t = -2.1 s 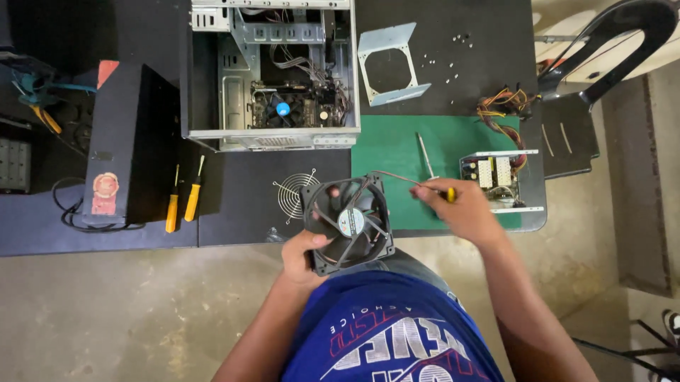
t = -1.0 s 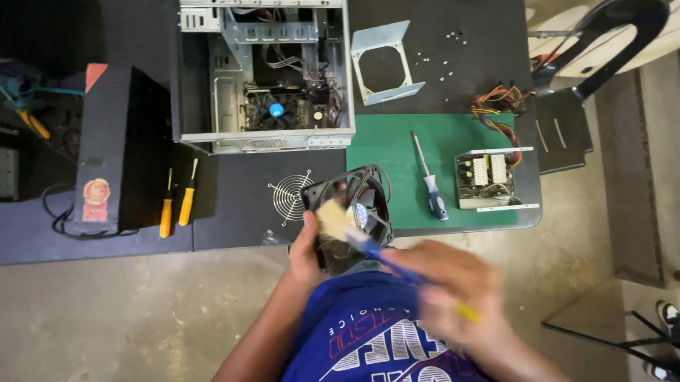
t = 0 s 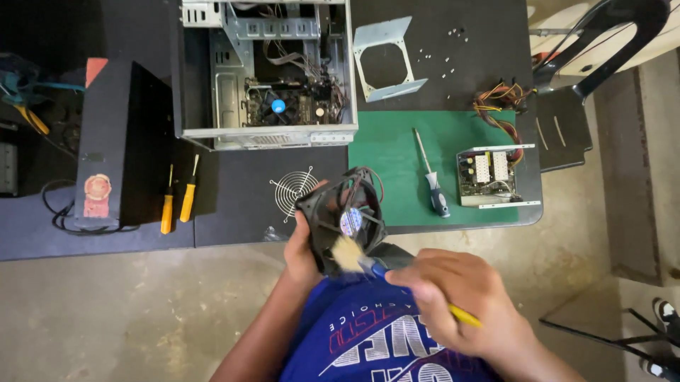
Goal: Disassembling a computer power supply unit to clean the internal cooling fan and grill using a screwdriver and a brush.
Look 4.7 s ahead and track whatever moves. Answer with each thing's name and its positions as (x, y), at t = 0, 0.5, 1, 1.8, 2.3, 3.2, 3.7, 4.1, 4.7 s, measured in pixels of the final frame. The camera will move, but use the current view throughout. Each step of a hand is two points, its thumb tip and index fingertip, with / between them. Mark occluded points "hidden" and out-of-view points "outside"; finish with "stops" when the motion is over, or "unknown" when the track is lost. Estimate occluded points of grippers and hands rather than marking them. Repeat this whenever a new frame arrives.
blue paintbrush with yellow tip: (395, 278) (379, 256) (365, 270) (379, 275) (390, 264) (381, 275) (374, 274) stops
left hand: (300, 213)/(330, 184) (294, 206)/(336, 179) (300, 216)/(319, 184) (295, 214)/(318, 199) (281, 208)/(339, 186) (295, 207)/(356, 191) (291, 210)/(340, 189) (282, 208)/(342, 190) (289, 211)/(332, 189)
right hand: (419, 285)/(390, 278) (413, 265)/(377, 258) (365, 269)/(372, 280) (381, 271)/(390, 283) (428, 279)/(388, 269) (399, 281)/(376, 277) (387, 279)/(366, 274) (378, 277)/(362, 275) (378, 265)/(372, 272)

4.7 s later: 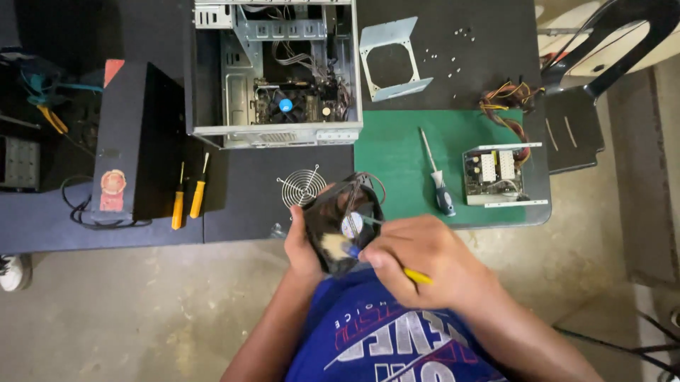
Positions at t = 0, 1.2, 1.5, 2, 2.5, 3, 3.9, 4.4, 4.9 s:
black square cooling fan: (344, 223) (346, 223) (339, 219) (343, 225) (341, 218) (341, 225) (346, 231) (348, 235) (351, 235)
blue paintbrush with yellow tip: (372, 260) (387, 263) (361, 264) (368, 266) (361, 254) (370, 260) (384, 285) (391, 301) (404, 293)
left hand: (293, 207)/(335, 187) (295, 202)/(336, 187) (295, 206)/(333, 184) (293, 200)/(342, 187) (284, 190)/(352, 179) (286, 198)/(335, 190) (275, 212)/(345, 189) (296, 218)/(358, 199) (297, 209)/(352, 199)
right hand: (375, 254)/(370, 262) (390, 260)/(385, 264) (347, 265)/(377, 274) (354, 257)/(384, 273) (370, 251)/(356, 257) (368, 255)/(370, 263) (406, 296)/(382, 296) (398, 310)/(389, 306) (426, 308)/(405, 298)

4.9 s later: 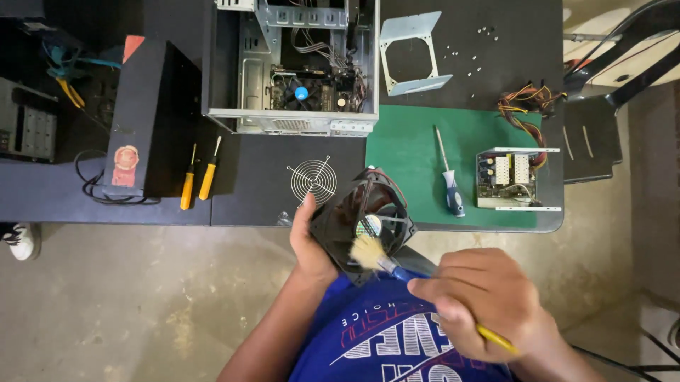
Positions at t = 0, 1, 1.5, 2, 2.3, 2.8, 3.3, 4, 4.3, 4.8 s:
black square cooling fan: (362, 225) (364, 226) (361, 225) (358, 221) (357, 220) (342, 220) stops
blue paintbrush with yellow tip: (419, 284) (398, 279) (399, 276) (389, 275) (383, 268) (401, 257) (371, 256) (367, 266) (368, 264) (371, 263)
left hand: (310, 195)/(366, 188) (328, 198)/(373, 189) (326, 199)/(361, 185) (328, 201)/(360, 189) (321, 194)/(355, 184) (301, 195)/(335, 182) (305, 189)/(341, 180) (304, 186)/(352, 181) (301, 187)/(353, 175) (302, 191)/(336, 182)
right hand: (441, 301)/(418, 290) (424, 286)/(396, 280) (401, 272)/(394, 283) (391, 274)/(393, 281) (388, 270)/(381, 276) (413, 251)/(394, 257) (383, 267)/(367, 264) (376, 268)/(377, 275) (379, 268)/(366, 268) (390, 283)/(373, 274)

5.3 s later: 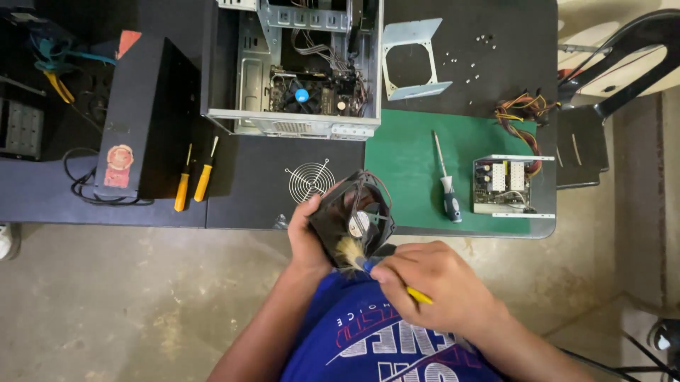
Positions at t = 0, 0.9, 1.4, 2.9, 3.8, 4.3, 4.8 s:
black square cooling fan: (352, 221) (357, 225) (354, 231) (388, 274) (379, 260) (401, 249) (410, 248)
blue paintbrush with yellow tip: (378, 273) (388, 276) (413, 291) (532, 365) (468, 358) (478, 340) (505, 327)
left hand: (317, 198)/(348, 183) (319, 198)/(364, 192) (304, 205)/(349, 195) (292, 277)/(358, 273) (291, 275)/(377, 217) (329, 260)/(398, 200) (343, 264)/(428, 225)
right hand: (374, 271)/(394, 286) (393, 278)/(382, 278) (442, 290)/(411, 294) (583, 377)/outside outside/(474, 371) outside/(500, 345) (540, 286)/(498, 283)

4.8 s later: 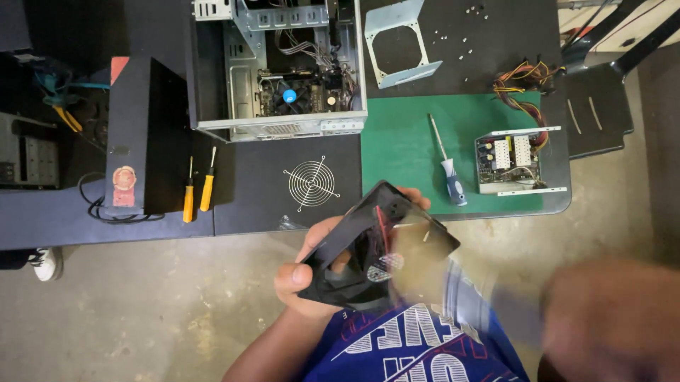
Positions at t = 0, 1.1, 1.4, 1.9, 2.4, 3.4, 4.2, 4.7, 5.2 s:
black square cooling fan: (377, 248) (402, 281) (404, 280) (399, 251) (392, 245) (389, 244) (380, 248) (375, 252) (379, 272)
blue paintbrush with yellow tip: (515, 314) (568, 250) (581, 235) (541, 269) (512, 289) (502, 281) (462, 289) (461, 297) hidden
left hand: (308, 271)/(397, 223) (344, 315)/(401, 309) (380, 335)/(394, 296) (416, 304)/(397, 278) (411, 296)/(397, 277) (402, 284)/(401, 272) (399, 286)/(389, 273) (390, 287)/(378, 273) (385, 319)/(380, 307)

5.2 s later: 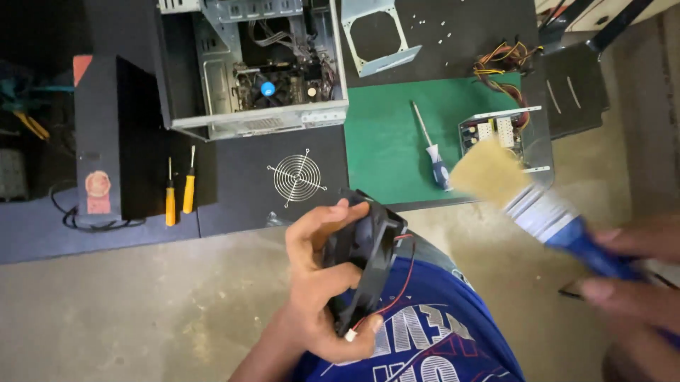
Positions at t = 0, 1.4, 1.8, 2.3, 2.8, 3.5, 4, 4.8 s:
black square cooling fan: (363, 262) (371, 269) (390, 246) (413, 218) (393, 180) (392, 205) (423, 229) (415, 219)
blue paintbrush with yellow tip: hidden hidden (571, 219) (597, 204) (523, 275) (537, 310) (534, 275) (530, 216)
left hand: (372, 308)/(367, 297) (388, 333)/(387, 325) (408, 321)/(400, 298) (393, 242)/(411, 249) (396, 237)/(395, 234) (391, 244)/(386, 245) (405, 274)/(386, 269) (408, 267)/(391, 259)

